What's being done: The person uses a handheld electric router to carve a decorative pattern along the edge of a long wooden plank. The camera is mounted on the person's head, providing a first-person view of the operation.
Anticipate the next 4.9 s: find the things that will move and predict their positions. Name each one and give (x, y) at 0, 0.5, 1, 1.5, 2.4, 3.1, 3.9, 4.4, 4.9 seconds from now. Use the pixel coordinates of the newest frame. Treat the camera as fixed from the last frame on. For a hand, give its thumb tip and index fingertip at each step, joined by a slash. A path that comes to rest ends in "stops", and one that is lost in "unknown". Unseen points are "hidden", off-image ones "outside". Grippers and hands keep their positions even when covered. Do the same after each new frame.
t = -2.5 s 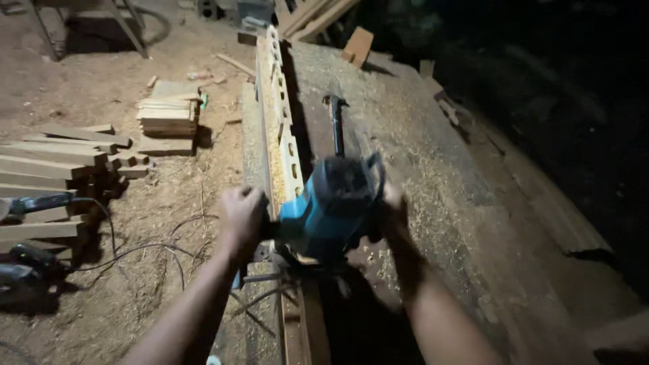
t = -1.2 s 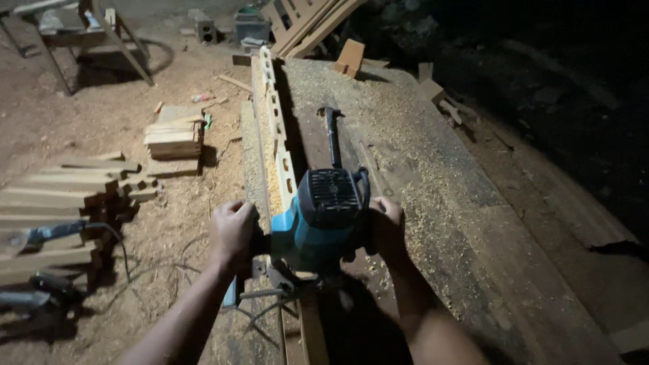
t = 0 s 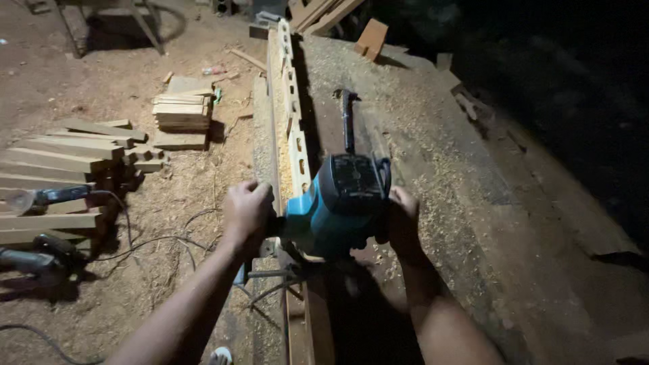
blue electric router: (340, 209) (346, 207) (337, 219) (344, 214) (346, 208) (343, 213) (354, 201) (343, 203) (347, 202)
left hand: (270, 185)/(269, 193) (270, 201)/(265, 207) (266, 185)/(263, 195) (271, 195)/(269, 200) (272, 183)/(272, 192) (270, 188)/(271, 197) (275, 180)/(273, 184) (271, 185)/(270, 192) (269, 182)/(267, 191)
right hand: (389, 186)/(384, 184) (390, 194)/(384, 191) (385, 196)/(381, 192) (389, 194)/(383, 195) (393, 191)/(388, 204) (391, 196)/(386, 209) (406, 190)/(395, 202) (399, 202)/(392, 210) (401, 204)/(392, 212)

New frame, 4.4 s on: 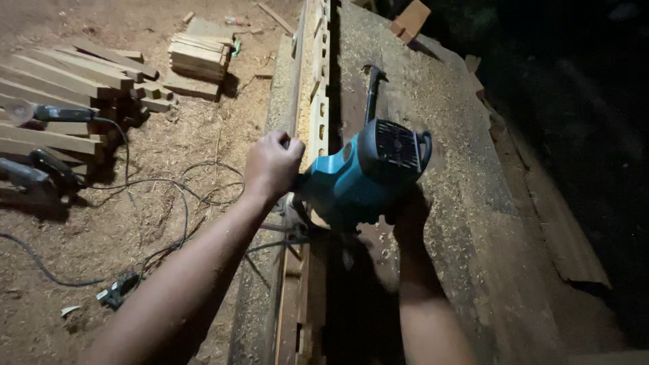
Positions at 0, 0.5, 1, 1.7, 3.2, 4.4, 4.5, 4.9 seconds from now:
right hand: (412, 188)/(403, 195) (413, 191)/(402, 197) (415, 191)/(405, 198) (413, 189)/(404, 200) (403, 189)/(395, 205) (414, 189)/(406, 197) (405, 193)/(393, 204) (412, 190)/(401, 202)

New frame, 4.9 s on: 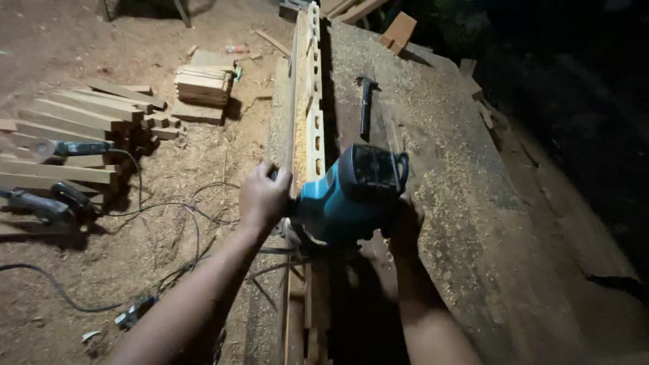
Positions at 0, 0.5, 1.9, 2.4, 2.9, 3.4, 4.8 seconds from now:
blue electric router: (347, 199) (356, 196) (358, 198) (360, 189) (361, 191) (364, 193) (354, 190)
right hand: (405, 198)/(396, 212) (405, 200)/(396, 206) (412, 192)/(398, 204) (411, 195)/(395, 206) (417, 195)/(400, 202) (417, 198)/(399, 199) (406, 187)/(391, 194)

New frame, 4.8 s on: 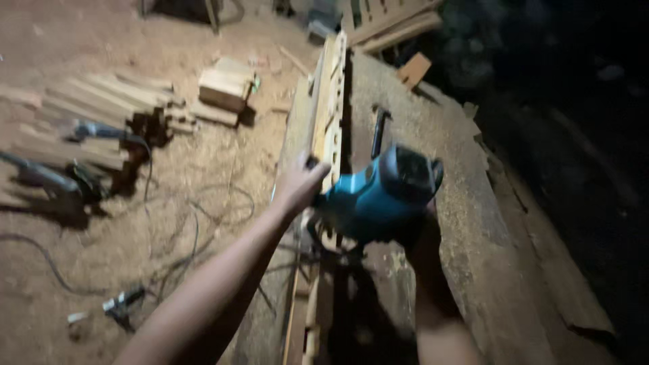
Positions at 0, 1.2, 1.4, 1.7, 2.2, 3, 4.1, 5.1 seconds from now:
blue electric router: (379, 199) (378, 194) (377, 197) (379, 194) (372, 204) (366, 206) (362, 208) (384, 194)
left hand: (326, 163)/(314, 161) (328, 158)/(316, 168) (328, 158)/(317, 168) (324, 160)/(324, 175) (329, 160)/(326, 174) (318, 167)/(318, 179) (308, 173)/(309, 184) (329, 150)/(326, 157)
right hand: (428, 206)/(412, 210) (432, 202)/(412, 215) (423, 204)/(414, 198) (432, 204)/(420, 206) (428, 191)/(418, 191) (416, 195)/(410, 203) (407, 202)/(402, 207) (426, 205)/(417, 211)

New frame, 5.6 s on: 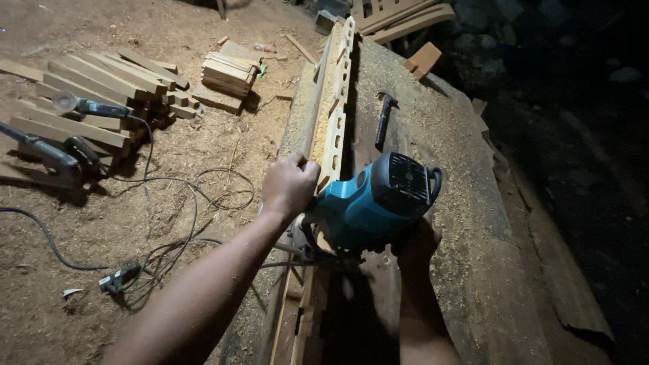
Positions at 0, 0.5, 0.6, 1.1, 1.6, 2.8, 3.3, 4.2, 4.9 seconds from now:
blue electric router: (373, 207) (366, 212) (368, 213) (379, 207) (371, 209) (368, 208) (359, 211) stops
left hand: (312, 164)/(308, 170) (306, 170)/(303, 177) (308, 170)/(302, 175) (311, 161)/(305, 169) (309, 171)/(305, 178) (311, 160)/(304, 173) (308, 173)/(298, 184) stops
right hand: (419, 213)/(406, 225) (410, 224)/(401, 227) (413, 226)/(401, 225) (431, 212)/(418, 221) (427, 221)/(416, 217) (398, 211)/(400, 223) (412, 214)/(400, 224) (416, 225)/(394, 224) (411, 231)/(395, 237)

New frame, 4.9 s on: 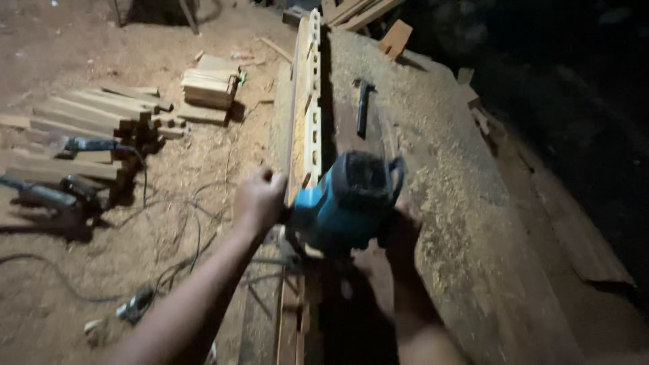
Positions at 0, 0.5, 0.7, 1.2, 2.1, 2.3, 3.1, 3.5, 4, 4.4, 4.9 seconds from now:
blue electric router: (340, 206) (338, 224) (339, 212) (345, 215) (350, 208) (349, 208) (353, 213) (363, 206) (363, 205) (364, 203) (361, 208)
left hand: (281, 181)/(275, 192) (281, 185)/(272, 191) (278, 184)/(275, 194) (277, 182)/(273, 193) (279, 175)/(278, 180) stops
right hand: (399, 219)/(385, 227) (381, 219)/(383, 234) (401, 214)/(387, 220) (399, 211)/(389, 220) (402, 206)/(394, 220) (402, 207)/(395, 214) (407, 218)/(393, 219) (427, 209)/(406, 205) (410, 209)/(405, 197) (418, 208)/(406, 202) (411, 210)/(399, 210)

